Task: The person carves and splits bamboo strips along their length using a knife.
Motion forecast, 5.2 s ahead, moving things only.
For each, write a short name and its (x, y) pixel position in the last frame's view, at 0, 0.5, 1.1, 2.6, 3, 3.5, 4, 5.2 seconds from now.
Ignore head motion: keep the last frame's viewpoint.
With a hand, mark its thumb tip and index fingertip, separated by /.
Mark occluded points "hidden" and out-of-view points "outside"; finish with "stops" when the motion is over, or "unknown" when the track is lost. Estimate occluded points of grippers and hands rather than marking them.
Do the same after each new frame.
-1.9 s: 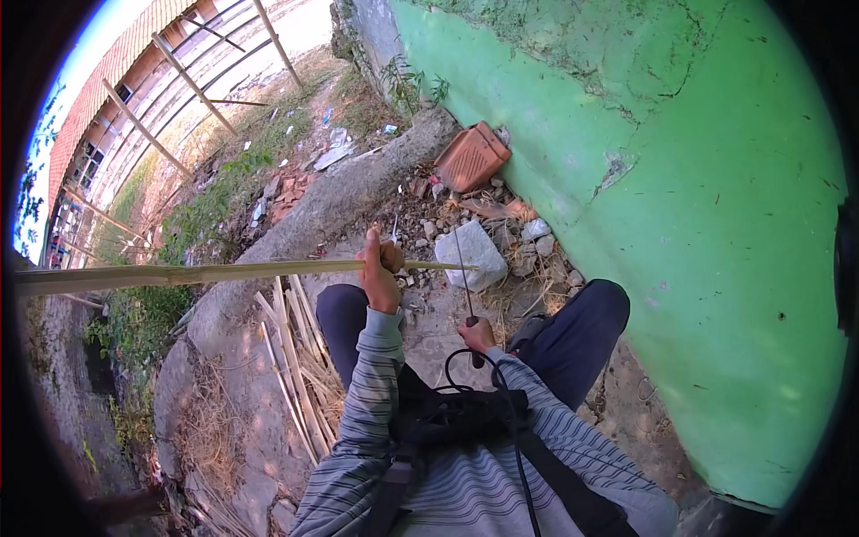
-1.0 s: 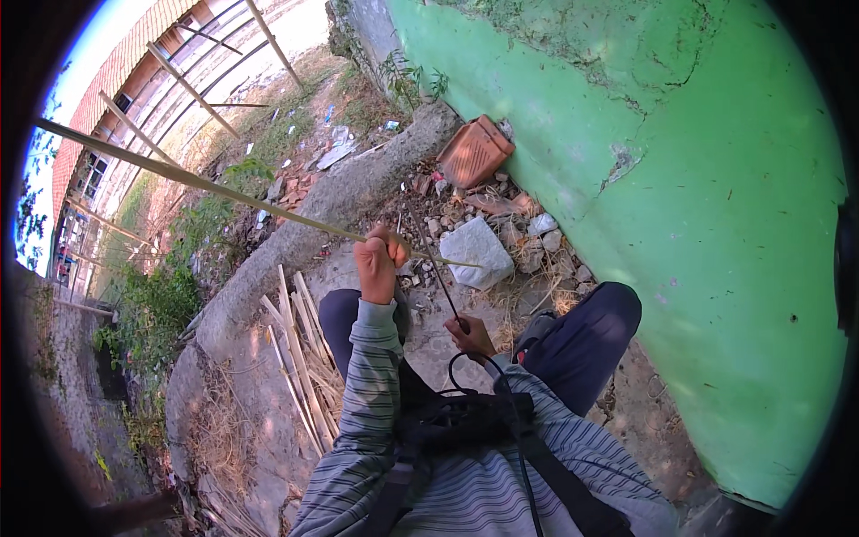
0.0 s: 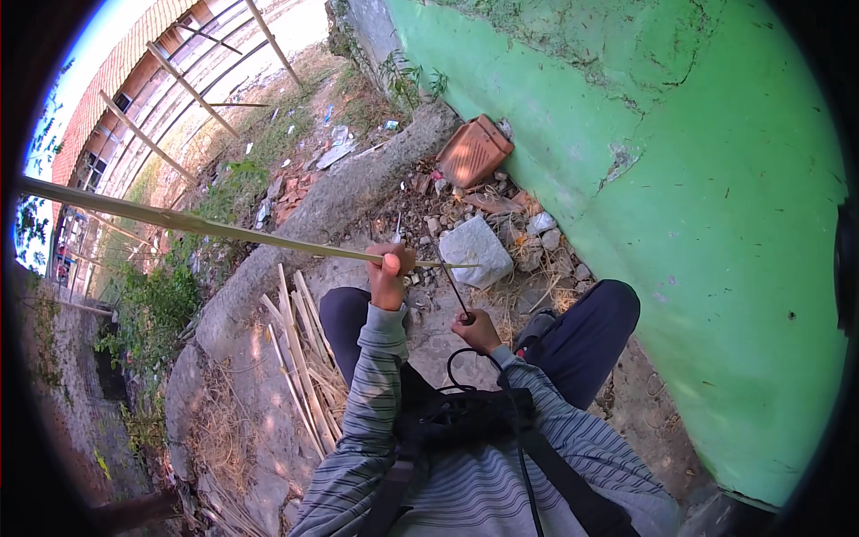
long bamboo strip: (282, 243) (282, 264) (285, 283) (276, 270) (274, 264) (278, 274) (271, 292) (276, 295)
long knife with dark handle: (455, 290) (463, 289) (466, 292) (483, 296) (469, 296) (461, 291) (438, 301) (465, 292)
left hand: (378, 256)/(387, 273) (392, 253)/(382, 281) (388, 264)/(380, 287) (366, 254)/(364, 279) (365, 251)/(362, 275) (369, 250)/(370, 271) (355, 266)/(356, 282) (370, 262)/(367, 284)
right hand: (451, 324)/(462, 327) (459, 326)/(467, 329) (464, 324)/(473, 326) (477, 331)/(485, 336) (465, 327)/(472, 330) (461, 328)/(469, 329) (447, 333)/(456, 333) (464, 327)/(472, 329)

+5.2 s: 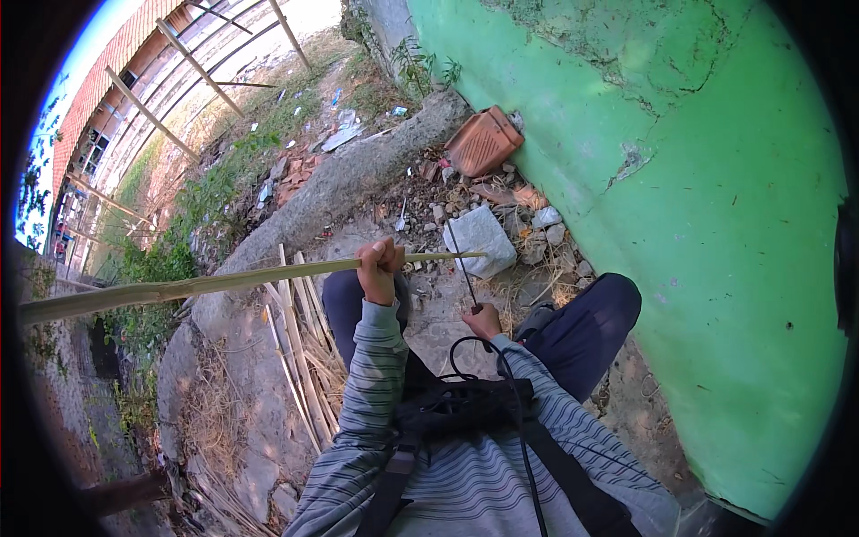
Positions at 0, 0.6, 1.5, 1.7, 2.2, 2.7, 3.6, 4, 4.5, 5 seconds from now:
long bamboo strip: (279, 273) (285, 270) (279, 267) (282, 261) (281, 260) (288, 234) (273, 252) (272, 252) (272, 252) (284, 238)
long knife with dark handle: (467, 279) (462, 280) (474, 283) (458, 283) (484, 283) (471, 281) (484, 287) (485, 294) (472, 292) (485, 291)
left hand: (379, 243)/(373, 265) (384, 240)/(378, 263) (370, 241)/(366, 263) (374, 234)/(369, 258) (379, 236)/(373, 258) (388, 220)/(383, 244) (353, 232)/(357, 255) (346, 233)/(354, 254) (346, 234)/(353, 254) (359, 221)/(364, 244)
right hand: (464, 314)/(472, 318) (457, 314)/(465, 317) (469, 318)/(477, 323) (456, 318)/(463, 317) (478, 319)/(485, 324) (468, 314)/(474, 316) (476, 326)/(482, 331) stops

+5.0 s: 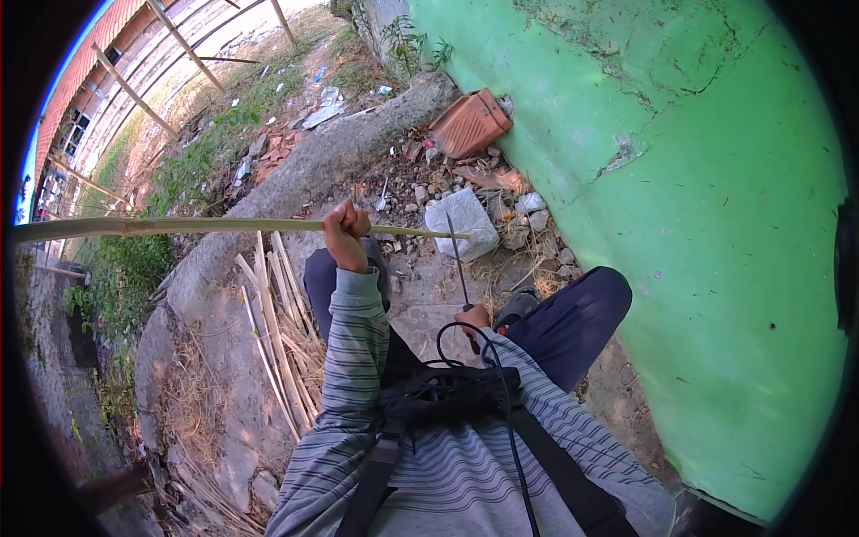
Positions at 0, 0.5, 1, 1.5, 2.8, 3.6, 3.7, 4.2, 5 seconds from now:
long knife with dark handle: (462, 278) (452, 278) (453, 276) (467, 277) (456, 273) (471, 282) (462, 281) (468, 282) (451, 250)
left hand: (337, 206)/(342, 230) (331, 215)/(336, 237) (334, 217)/(338, 239) (334, 214)/(340, 237) (313, 225)/(344, 231) (307, 225)/(341, 230) (304, 228)/(338, 233) (306, 225)/(338, 232) (320, 219)/(352, 235)
right hand: (456, 316)/(463, 320) (452, 315)/(459, 319) (452, 314)/(458, 317) (447, 303)/(449, 307) (453, 311)/(461, 313) (456, 314)/(459, 321) (453, 313)/(457, 320) (457, 316)/(461, 322) (445, 288)/(451, 294)

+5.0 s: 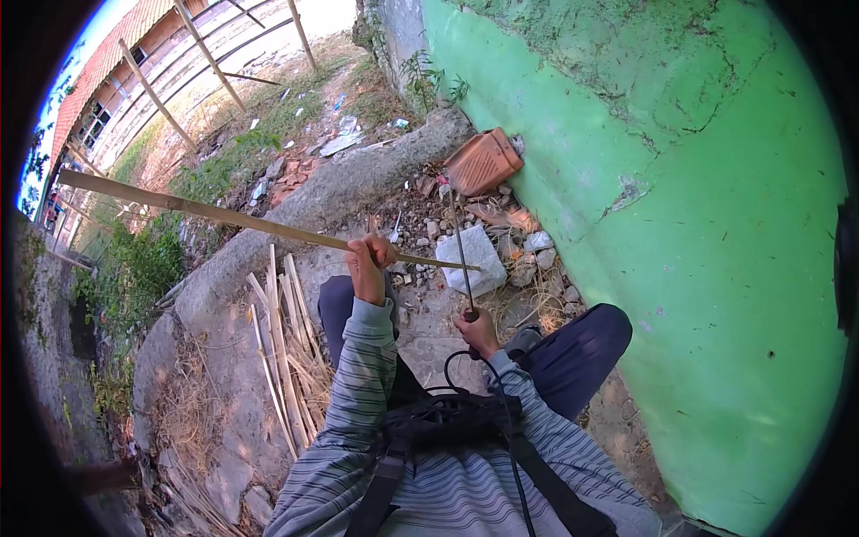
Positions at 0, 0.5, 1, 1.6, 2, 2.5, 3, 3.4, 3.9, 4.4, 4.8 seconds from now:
long bamboo strip: (285, 230) (280, 246) (278, 259) (284, 267) (279, 270) (280, 277) (278, 275) (283, 279) (282, 272) (282, 270) (282, 284)
long knife with dark handle: (467, 282) (436, 297) (434, 294) (456, 293) (428, 300) (430, 301) (441, 303) (434, 297) (438, 297) (449, 294) (423, 292)
left hand: (346, 241)/(375, 260) (340, 241)/(364, 266) (347, 243)/(363, 273) (352, 246)/(363, 278) (362, 251)/(366, 277) (357, 256)/(362, 281) (364, 256)/(365, 279) (367, 261)/(367, 281) (370, 263)/(369, 280) (373, 262)/(371, 278) (375, 268)/(372, 279)
right hand: (458, 319)/(464, 325) (434, 328)/(445, 336) (436, 329)/(442, 334) (447, 327)/(452, 333) (436, 333)/(446, 336) (436, 334)/(445, 336) (442, 335)/(450, 338) (438, 333)/(446, 334) (439, 332)/(448, 333) (449, 324)/(458, 324) (437, 330)/(447, 331)

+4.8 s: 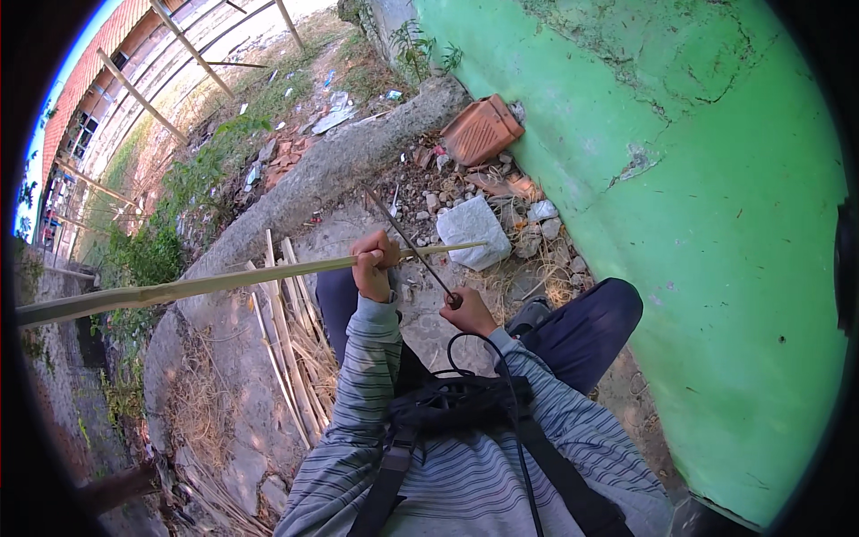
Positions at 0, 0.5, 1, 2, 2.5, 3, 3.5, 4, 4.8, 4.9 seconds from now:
long bamboo strip: (279, 273) (279, 270) (279, 272) (284, 252) (290, 279) (286, 282) (287, 291) (292, 294) (285, 292) (285, 297)
long knife with dark handle: (429, 268) (432, 268) (447, 272) (481, 264) (463, 267) (449, 274) (444, 273) (445, 264) (428, 263) (425, 266)
left hand: (376, 249)/(375, 261) (371, 250)/(372, 262) (378, 248)/(378, 254) (379, 230)/(380, 216) (374, 235)/(385, 255) (365, 236)/(377, 256) (380, 246)/(382, 264) (389, 256)/(387, 271) stops
right hand: (445, 308)/(455, 309) (447, 306)/(457, 305) (450, 305)/(461, 308) (475, 299)/(482, 304) (456, 297)/(464, 303) (450, 307)/(460, 309) (448, 310)/(458, 310) (451, 308)/(462, 309) (439, 308)/(451, 307) (437, 309)/(449, 308)

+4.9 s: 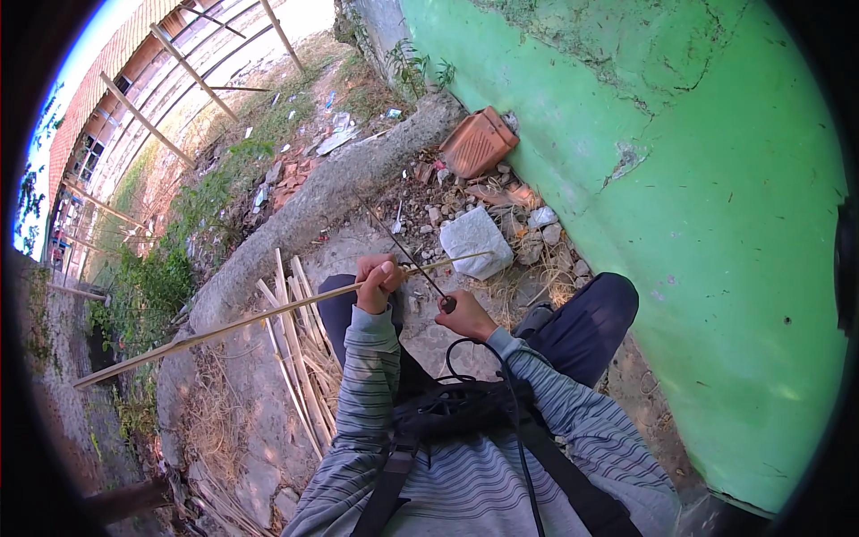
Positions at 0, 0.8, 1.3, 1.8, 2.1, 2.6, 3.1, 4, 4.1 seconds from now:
long bamboo strip: (291, 306) (294, 302) (296, 305) (296, 294) (295, 298) (294, 279) (294, 286) (301, 304) (302, 300)
long knife with dark handle: (425, 275) (460, 273) (483, 266) (482, 267) (491, 275) (447, 273) (457, 273) (481, 271) (480, 268)
left hand: (386, 262)/(381, 282) (388, 253)/(387, 281) (391, 254)/(389, 281) (376, 244)/(385, 273) (377, 241)/(388, 270) (348, 242)/(382, 258) (354, 233)/(372, 266) (394, 245)/(386, 275) (392, 242)/(385, 275)
right hand: (440, 316)/(451, 314) (459, 301)/(468, 302) (481, 303)/(489, 306) (474, 305)/(482, 309) (483, 310)/(488, 317) (445, 310)/(455, 311) (452, 303)/(461, 308) (475, 306)/(482, 308) (473, 305)/(480, 308)

